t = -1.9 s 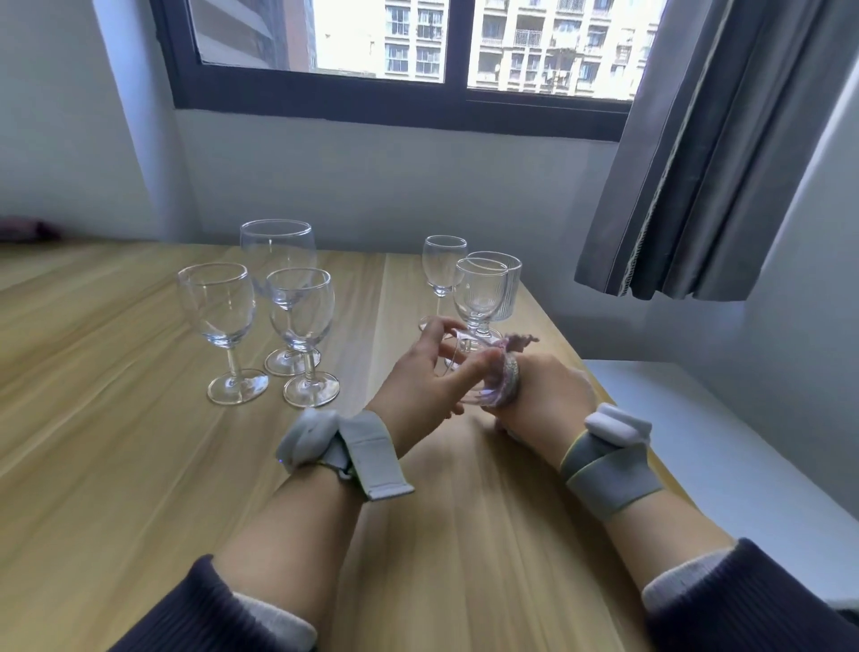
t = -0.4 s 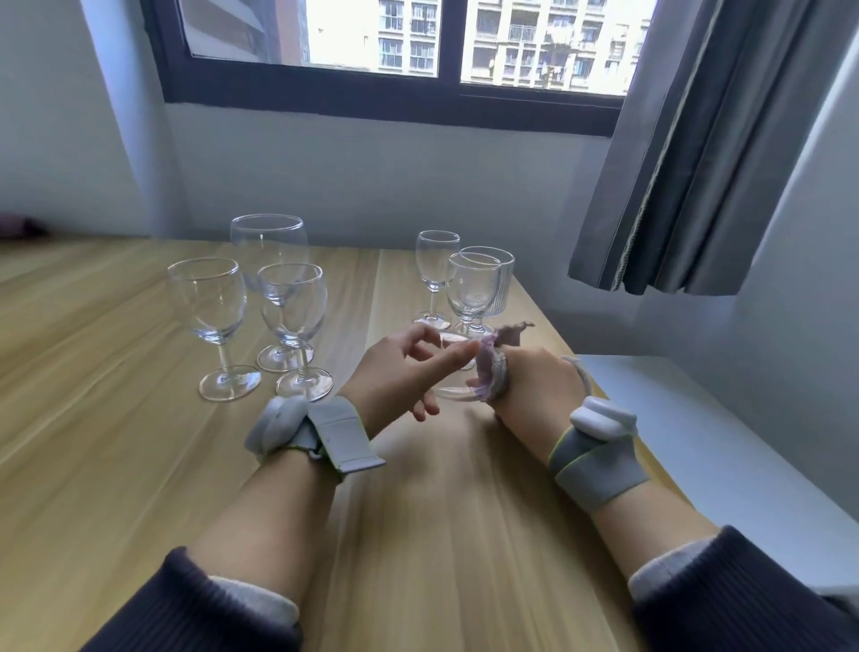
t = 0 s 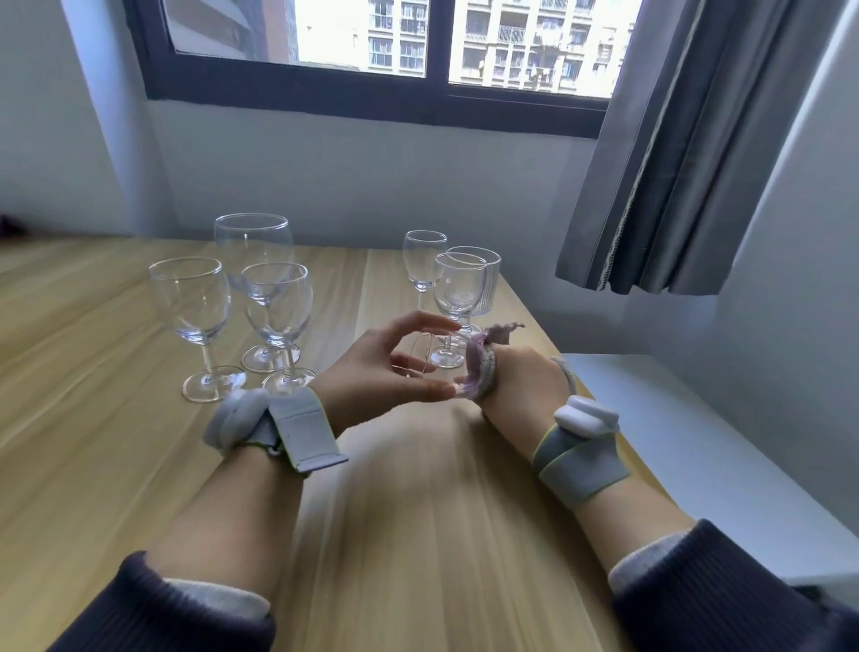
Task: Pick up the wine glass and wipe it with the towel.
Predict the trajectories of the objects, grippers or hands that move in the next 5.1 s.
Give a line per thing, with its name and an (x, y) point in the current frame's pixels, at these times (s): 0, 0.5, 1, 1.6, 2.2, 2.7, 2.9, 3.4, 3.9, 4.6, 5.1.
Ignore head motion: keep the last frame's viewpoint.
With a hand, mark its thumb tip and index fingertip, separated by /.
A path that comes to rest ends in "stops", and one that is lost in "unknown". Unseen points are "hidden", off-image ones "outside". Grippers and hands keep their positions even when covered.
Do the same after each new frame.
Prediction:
clear wine glass: (440, 363) (438, 371) (443, 365) (441, 369) (438, 373) (438, 369) (438, 370) (439, 367) (438, 369) (440, 370) (413, 343)
pink and grey towel: (481, 362) (476, 364) (480, 362) (480, 365) (477, 366) (477, 366) (478, 364) (482, 363) (479, 364) (475, 365) (467, 333)
left hand: (459, 388)/(463, 327) (455, 341)/(443, 336) (469, 363)/(468, 328) (457, 355)/(450, 330) (448, 323)/(438, 362) (451, 390)/(460, 338) (458, 339)/(441, 345) (454, 399)/(456, 331) (451, 368)/(447, 342) (457, 350)/(448, 340) (419, 310)/(408, 310)
right hand: (460, 364)/(472, 365) (455, 363)/(466, 359) (468, 364)/(473, 360) (460, 367)/(469, 362) (452, 369)/(464, 366) (462, 368)/(471, 365) (459, 370)/(467, 364) (463, 369)/(475, 367) (474, 373)/(475, 370) (422, 366)/(468, 365) (452, 390)/(457, 364)

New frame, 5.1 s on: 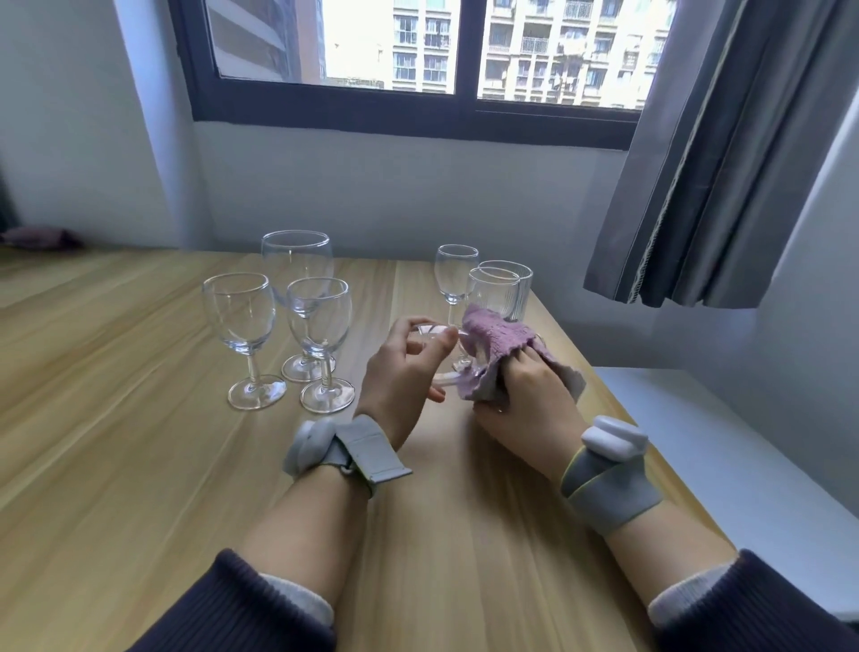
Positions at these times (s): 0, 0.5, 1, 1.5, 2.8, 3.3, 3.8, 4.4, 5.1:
clear wine glass: (447, 356) (432, 345) (436, 355) (414, 349) (467, 359) (452, 389) (456, 367) (448, 387) (462, 364)
pink and grey towel: (499, 347) (510, 336) (485, 367) (536, 356) (522, 408) (525, 396) (518, 415) (518, 401) (519, 418)
left hand: (455, 325)/(442, 324) (424, 310)/(418, 317) (435, 315)/(434, 330) (400, 306)/(409, 330) (474, 332)/(459, 324) (430, 352)/(444, 388) (453, 334)/(445, 343) (428, 350)/(440, 387) (457, 333)/(450, 333)
right hand: (484, 403)/(489, 378) (490, 359)/(483, 342) (495, 385)/(495, 371) (578, 302)/(564, 305) (513, 355)/(510, 366) (514, 349)/(515, 362) (509, 364)/(505, 367) (511, 345)/(512, 366) (516, 356)/(511, 365)

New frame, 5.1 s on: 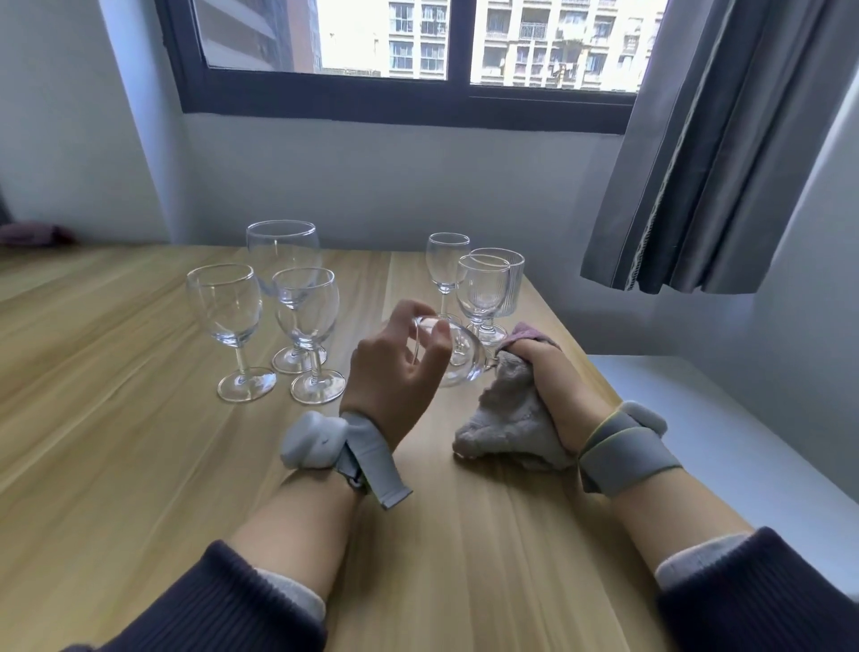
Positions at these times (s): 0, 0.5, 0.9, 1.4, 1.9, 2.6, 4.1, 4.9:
clear wine glass: (450, 352) (443, 346) (430, 350) (437, 338) (440, 346) (441, 343) (442, 381) (421, 337)
pink and grey towel: (510, 406) (512, 412) (512, 405) (514, 403) (511, 410) (512, 401) (521, 402) (505, 430)
left hand: (443, 321)/(438, 322) (442, 324)/(437, 313) (420, 309)/(422, 327) (432, 309)/(431, 306) (435, 319)/(431, 316) (444, 323)/(436, 303) (416, 349)/(438, 382) (417, 292)/(406, 294)
right hand: (506, 344)/(501, 353) (512, 334)/(531, 379) (518, 324)/(531, 369) (515, 323)/(514, 356) (514, 336)/(522, 380) (509, 329)/(510, 366) (515, 329)/(530, 359) (491, 355)/(491, 387)

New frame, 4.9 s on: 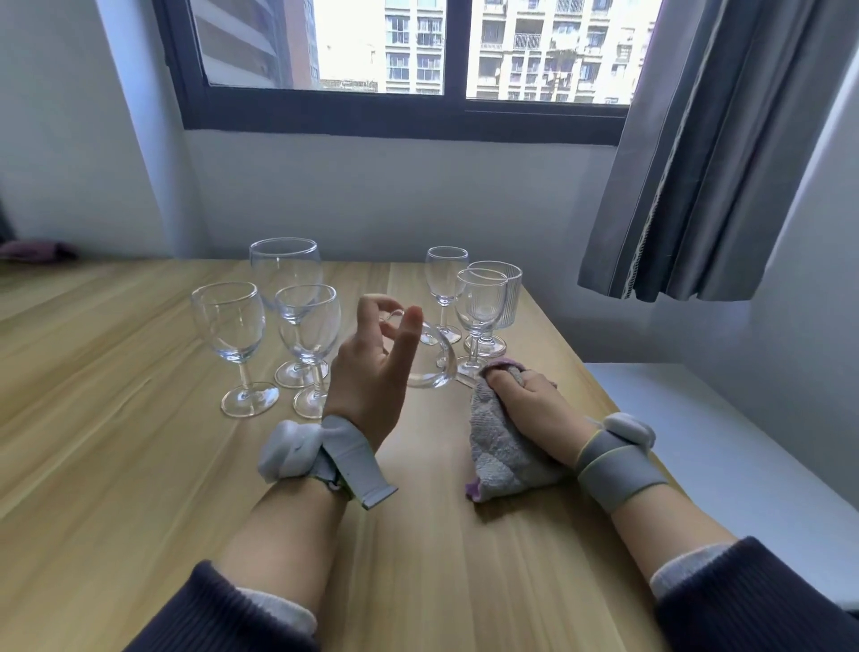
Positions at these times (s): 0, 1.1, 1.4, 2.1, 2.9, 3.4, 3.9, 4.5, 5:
clear wine glass: (421, 352) (402, 346) (402, 347) (377, 329) (354, 330) (335, 335) stops
pink and grey towel: (505, 441) (490, 449) (487, 448) (489, 450) (488, 449) (493, 434) (521, 408) (510, 393) (512, 376)
clear wine glass: (479, 320) (479, 320) (479, 320) (479, 320) (479, 320) (479, 320) (478, 320) (444, 333) (445, 327)
clear wine glass: (311, 345) (311, 345) (311, 345) (311, 345) (311, 345) (281, 358) stops
left hand: (417, 309)/(406, 309) (430, 329)/(386, 285) (428, 341)/(371, 291) (387, 383)/(369, 361) (423, 395)/(401, 369) (421, 394)/(401, 372) (465, 390)/(460, 353) (447, 367)/(426, 358) (437, 349)/(438, 356)
right hand: (490, 367)/(491, 399) (466, 377)/(487, 420) (462, 382)/(481, 417) (462, 386)/(488, 422) (464, 383)/(486, 420) (488, 373)/(495, 392) (537, 359)/(529, 365) (532, 340)/(546, 329) (565, 324)/(553, 322)

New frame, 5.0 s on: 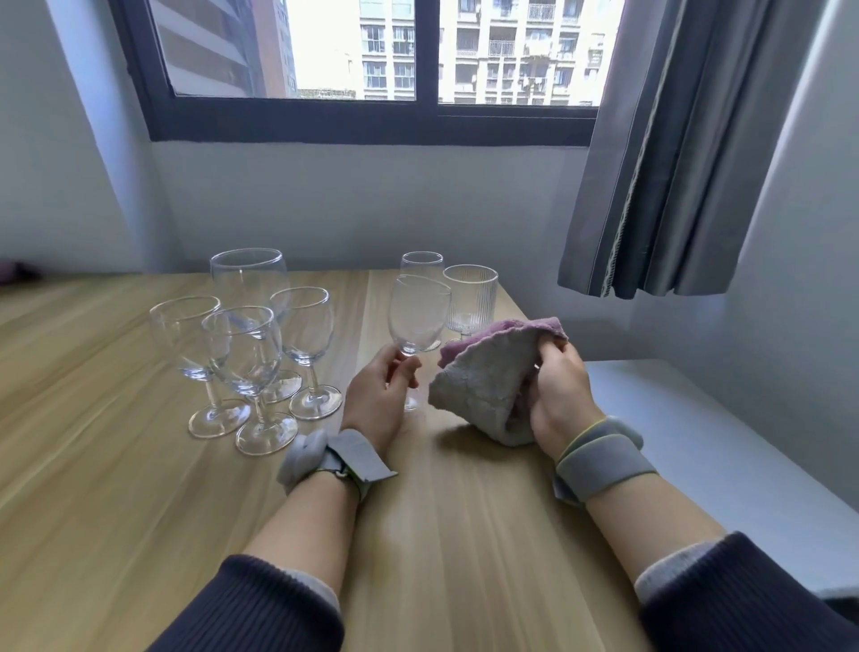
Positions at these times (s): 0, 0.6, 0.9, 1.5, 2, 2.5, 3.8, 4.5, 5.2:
pink and grey towel: (491, 380) (510, 355) (504, 370) (474, 379) (477, 384) (502, 380) (499, 373) (510, 373) (476, 405)
clear wine glass: (417, 335) (433, 329) (446, 338) (442, 343) (446, 355) (462, 365) (455, 369) (460, 371) (426, 373)
left hand: (413, 356)/(415, 363) (407, 344)/(406, 337) (417, 357)/(417, 355) (417, 362)/(418, 365) (428, 367)/(435, 365) (457, 381)/(455, 375) (399, 352)/(402, 371) (411, 357)/(411, 365) (378, 348)/(388, 359)
right hand: (541, 326)/(530, 324) (559, 311)/(527, 295) (538, 308)/(525, 300) (469, 390)/(467, 362) (454, 389)/(463, 362) (485, 326)/(490, 348) (525, 313)/(513, 361) (535, 318)/(529, 361) (457, 343)/(447, 361)

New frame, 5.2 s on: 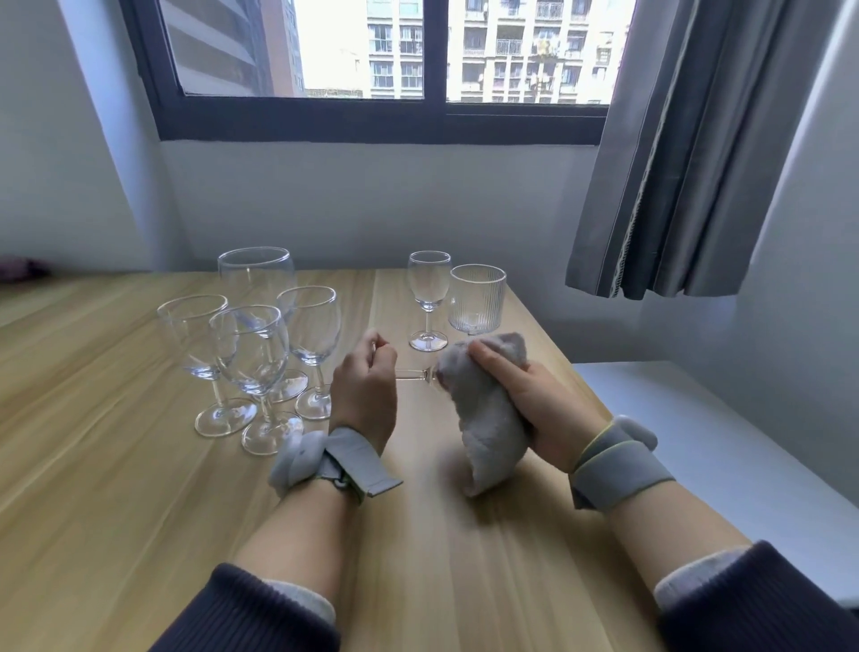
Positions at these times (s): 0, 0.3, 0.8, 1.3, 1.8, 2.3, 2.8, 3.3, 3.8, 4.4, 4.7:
pink and grey towel: (486, 406) (491, 411) (496, 405) (494, 403) (490, 406) (490, 407) (495, 390) (504, 373) (499, 371) (496, 377) (491, 367)
clear wine glass: (436, 374) (439, 373) (444, 378) (444, 368) (443, 374) (441, 378) (455, 370) (460, 373) (455, 371) (459, 371) (452, 383)
left hand: (387, 347)/(397, 359) (397, 341)/(404, 354) (394, 325)/(424, 359) (410, 327)/(402, 351) (396, 348)/(400, 368) (401, 356)/(404, 376) (421, 334)/(415, 359) (461, 367)/(451, 363) (419, 369)/(420, 372) (418, 343)/(424, 359) (410, 361)/(417, 384)
right hand: (467, 343)/(456, 361) (462, 366)/(460, 366) (469, 360)/(470, 358) (467, 346)/(468, 355) (466, 361)/(471, 365) (455, 377)/(467, 370) (483, 331)/(485, 348) (496, 327)/(497, 349) (497, 324)/(495, 354) (510, 322)/(503, 353) (496, 324)/(484, 356)

